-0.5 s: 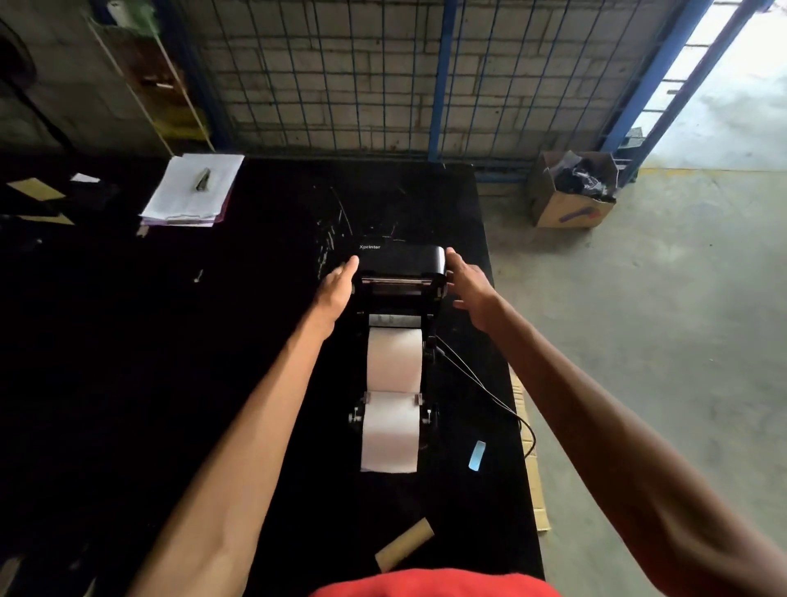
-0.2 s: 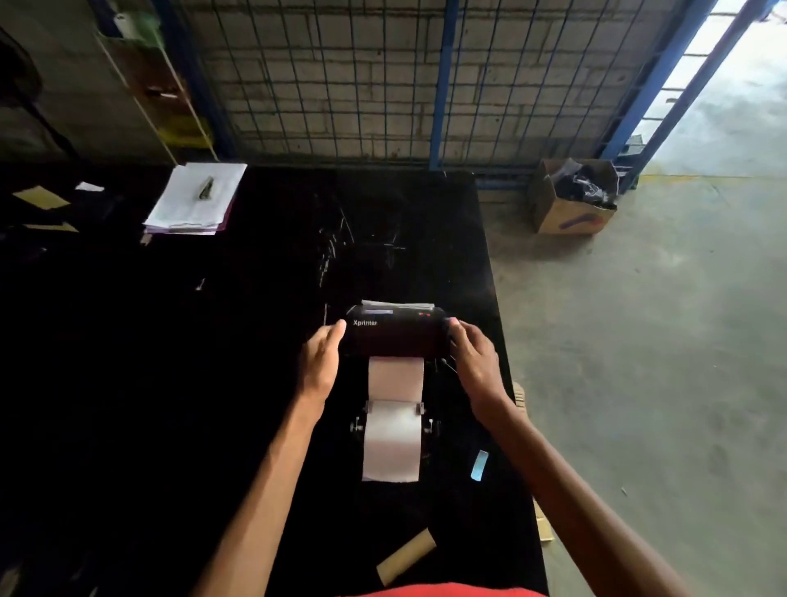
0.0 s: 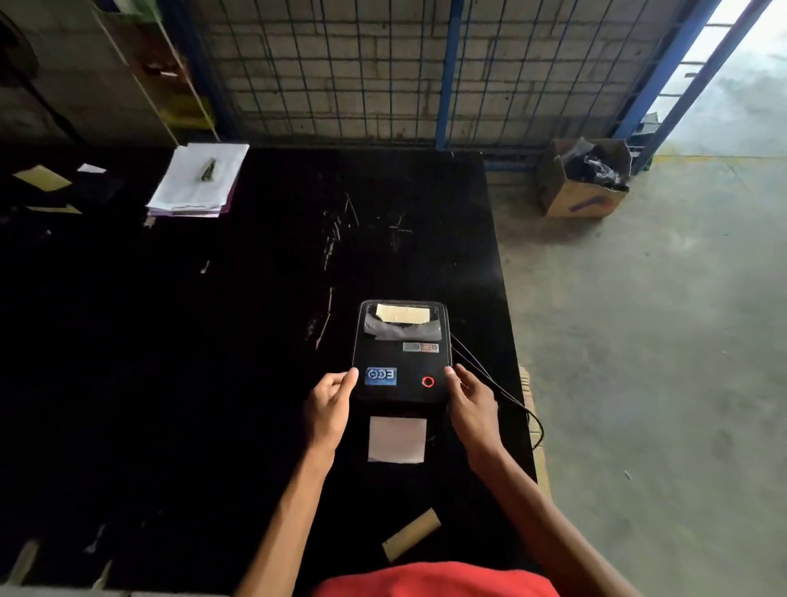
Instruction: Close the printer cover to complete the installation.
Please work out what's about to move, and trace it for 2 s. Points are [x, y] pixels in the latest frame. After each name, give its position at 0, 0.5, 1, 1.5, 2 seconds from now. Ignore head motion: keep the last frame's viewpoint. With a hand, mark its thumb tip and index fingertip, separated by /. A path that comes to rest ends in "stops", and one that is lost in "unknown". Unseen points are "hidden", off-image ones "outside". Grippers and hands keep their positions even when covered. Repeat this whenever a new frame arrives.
left hand: [351, 370]/[353, 374] [367, 406]/[350, 399] [362, 405]/[343, 388] stops
right hand: [447, 369]/[453, 362] [445, 406]/[456, 381] stops

